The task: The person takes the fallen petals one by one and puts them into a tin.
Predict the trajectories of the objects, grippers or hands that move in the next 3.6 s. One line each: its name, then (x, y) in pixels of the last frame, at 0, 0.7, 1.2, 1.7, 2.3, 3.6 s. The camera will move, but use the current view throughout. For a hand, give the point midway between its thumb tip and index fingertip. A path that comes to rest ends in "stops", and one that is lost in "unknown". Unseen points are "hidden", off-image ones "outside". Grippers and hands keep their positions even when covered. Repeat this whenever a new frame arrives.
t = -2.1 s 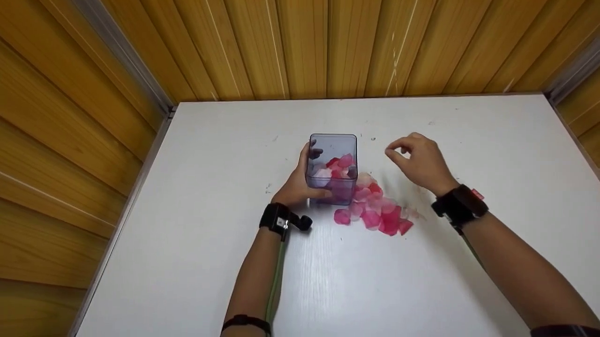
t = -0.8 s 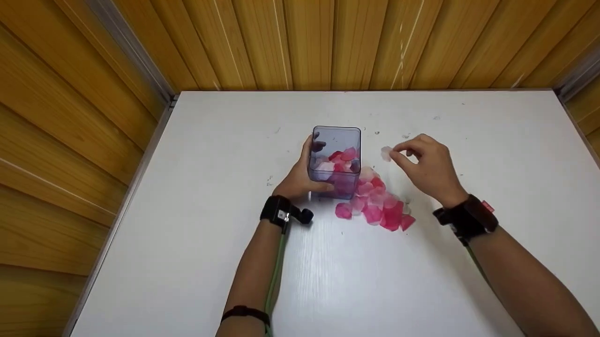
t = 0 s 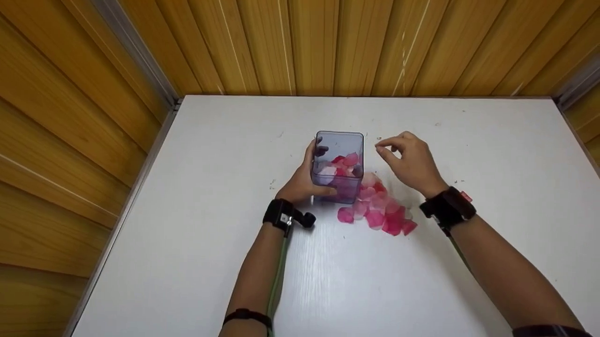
white and orange petal cluster: (408, 212) (408, 212) (410, 194) (403, 166) (391, 174) (330, 156)
right hand: (382, 154) (415, 205) (425, 195) (426, 167) (408, 176) (353, 154)

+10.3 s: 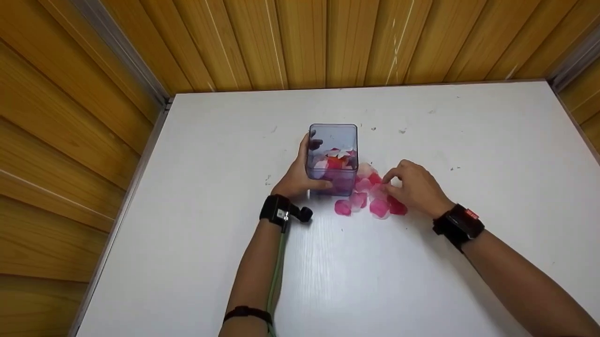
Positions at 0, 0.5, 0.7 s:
white petal: (380, 190) (379, 157) (360, 147)
right hand: (387, 190) (391, 159) (374, 147)

